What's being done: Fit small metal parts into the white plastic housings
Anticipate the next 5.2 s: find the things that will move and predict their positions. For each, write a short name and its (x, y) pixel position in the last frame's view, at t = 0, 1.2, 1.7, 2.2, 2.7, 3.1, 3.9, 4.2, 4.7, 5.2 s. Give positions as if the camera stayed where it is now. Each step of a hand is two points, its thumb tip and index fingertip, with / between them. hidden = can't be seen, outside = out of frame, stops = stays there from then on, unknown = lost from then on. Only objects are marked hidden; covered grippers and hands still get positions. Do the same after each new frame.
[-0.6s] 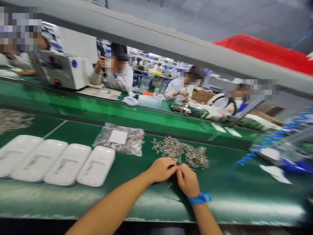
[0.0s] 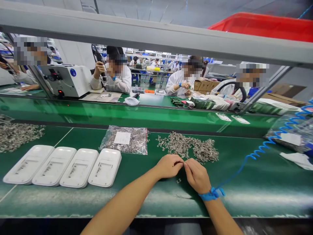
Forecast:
white plastic housing: hidden hidden hidden hidden (255, 173) (255, 173) (229, 181) (196, 187) (191, 184) (190, 184)
left hand: (182, 165)/(184, 167) (184, 166)/(185, 166) (182, 162)/(183, 166) (181, 164)/(182, 166) (182, 164)/(184, 165) (181, 162)/(182, 163) (182, 166)/(182, 161) (191, 177)/(187, 167) (184, 168)/(182, 169) (185, 173)/(181, 169)
right hand: (185, 164)/(183, 169) (186, 163)/(184, 169) (185, 164)/(184, 169) (183, 165)/(184, 167) (184, 164)/(184, 166) (185, 163)/(182, 163) (222, 177)/(222, 178) (202, 174)/(201, 176) (191, 174)/(190, 176) (192, 180)/(191, 178)

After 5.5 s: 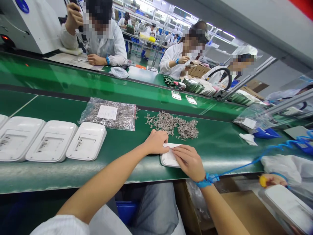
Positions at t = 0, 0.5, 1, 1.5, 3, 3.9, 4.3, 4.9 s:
white plastic housing: (173, 155) (173, 155) (169, 167) (122, 144) (118, 141) stops
white plastic housing: hidden hidden hidden (242, 157) (177, 161) stops
left hand: (168, 148)/(165, 144) (169, 148)/(165, 145) (158, 157)/(153, 155) (111, 147)/(109, 150) (172, 150)/(175, 147) (171, 150)/(169, 147) (172, 151)/(169, 148) (172, 152)/(169, 149)
right hand: (176, 154)/(171, 152) (175, 154)/(170, 152) (186, 153)/(182, 151) (156, 144)/(157, 142) (185, 148)/(179, 149) (175, 151)/(175, 150) (180, 157)/(175, 156) (180, 159)/(173, 157)

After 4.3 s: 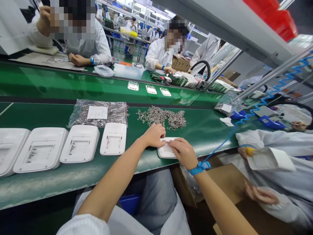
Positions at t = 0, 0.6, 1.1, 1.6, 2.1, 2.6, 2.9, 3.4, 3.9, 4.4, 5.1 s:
white plastic housing: (170, 148) (171, 149) (152, 163) (135, 144) stops
white plastic housing: hidden (215, 136) (215, 136) (215, 136) (211, 134) (189, 151) stops
left hand: (165, 142)/(162, 139) (165, 143)/(162, 140) (142, 163)/(140, 167) (143, 150)/(141, 153) (185, 143)/(181, 145) (180, 137)/(178, 137) (179, 138)/(177, 139) (179, 139)/(177, 140) (182, 142)/(177, 141) stops
right hand: (172, 146)/(168, 146) (172, 147)/(166, 147) (171, 141)/(169, 139) (167, 132)/(164, 131) (213, 135)/(213, 138) (185, 138)/(185, 139) (184, 141)/(183, 144) (182, 143)/(183, 143) (184, 144)/(184, 144) (187, 146)/(184, 145) (187, 144)/(187, 139)

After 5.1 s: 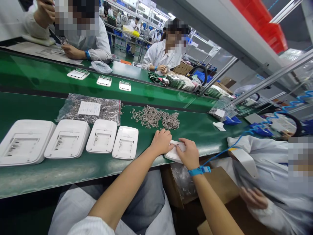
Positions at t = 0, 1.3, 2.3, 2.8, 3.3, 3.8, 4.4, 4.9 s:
white plastic housing: (24, 142) (24, 142) (24, 142) (24, 142) (24, 142) (24, 142) outside outside
white plastic housing: (67, 138) (67, 138) (67, 138) (67, 138) (55, 138) (51, 142) outside outside
white plastic housing: (102, 136) (102, 136) (102, 136) (102, 136) (102, 136) (86, 145) (36, 149) (36, 144)
white plastic housing: (126, 142) (126, 142) (126, 142) (124, 146) (123, 147) (114, 145) (74, 146) (76, 142)
white plastic housing: (177, 151) (177, 151) (170, 155) (159, 159) (147, 148) (138, 144) (107, 141) (106, 141)
white plastic housing: hidden (213, 134) (213, 134) (213, 134) (213, 134) (213, 134) (213, 134) (203, 132)
left hand: (172, 144)/(169, 142) (172, 144)/(169, 142) (158, 151)/(159, 150) (134, 153)/(135, 150) (47, 146)/(32, 142) (71, 148)/(59, 143) (6, 156)/outside (167, 142)/(167, 143)
right hand: (178, 145)/(179, 140) (178, 145)/(177, 142) (176, 153)/(176, 152) (162, 153)/(160, 148) (132, 157)/(141, 151) (118, 148)/(127, 142) (84, 150)/(89, 140) (196, 132)/(203, 132)

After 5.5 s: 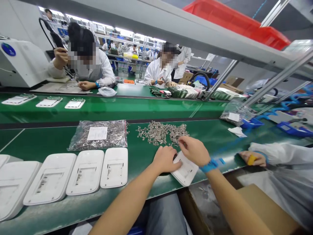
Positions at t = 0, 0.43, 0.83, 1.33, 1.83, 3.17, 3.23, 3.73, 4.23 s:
white plastic housing: (184, 168) (187, 173) (184, 168) (181, 170) (184, 169) (182, 168) (182, 168) (183, 168) (152, 175)
left hand: (181, 164)/(175, 158) (183, 170)/(178, 164) (171, 152)/(173, 153) (171, 155)/(171, 157) (173, 160)/(170, 159) (175, 162)/(171, 158) (176, 161)/(171, 158) (177, 161)/(173, 160) (148, 187)/(145, 192)
right hand: (178, 145)/(177, 146) (169, 141)/(169, 142) (179, 147)/(180, 147) (177, 162)/(176, 163) (178, 162)/(180, 159) (186, 166)/(179, 166) (186, 167)/(178, 166) (189, 163)/(184, 161) (169, 158)/(167, 159)

